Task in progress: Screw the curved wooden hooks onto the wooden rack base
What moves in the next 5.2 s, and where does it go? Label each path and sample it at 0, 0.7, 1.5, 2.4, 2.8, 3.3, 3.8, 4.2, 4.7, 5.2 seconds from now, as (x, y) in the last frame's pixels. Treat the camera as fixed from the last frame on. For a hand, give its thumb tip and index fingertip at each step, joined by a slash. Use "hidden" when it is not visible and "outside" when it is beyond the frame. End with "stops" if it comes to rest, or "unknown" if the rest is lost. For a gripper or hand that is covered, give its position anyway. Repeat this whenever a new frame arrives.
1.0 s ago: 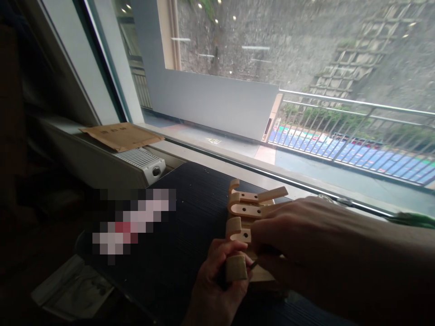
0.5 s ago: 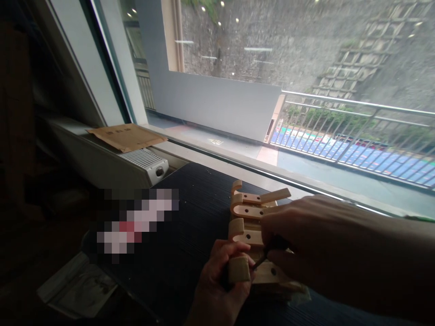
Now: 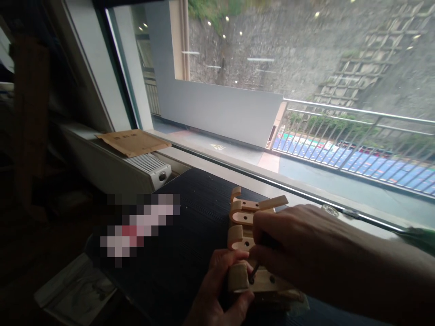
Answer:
black-handled screwdriver: hidden (279, 226) (277, 215) (277, 214) (277, 213) (269, 205) stops
left hand: (246, 289)/(248, 252) (266, 248)/(281, 230) (251, 246)/(262, 245) unknown

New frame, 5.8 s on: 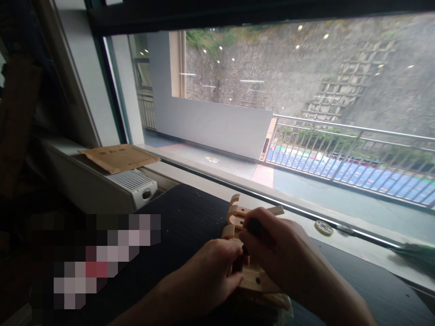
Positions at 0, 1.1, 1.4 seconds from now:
left hand: (240, 273)/(250, 273) (236, 274)/(242, 280) (237, 274)/(245, 279)

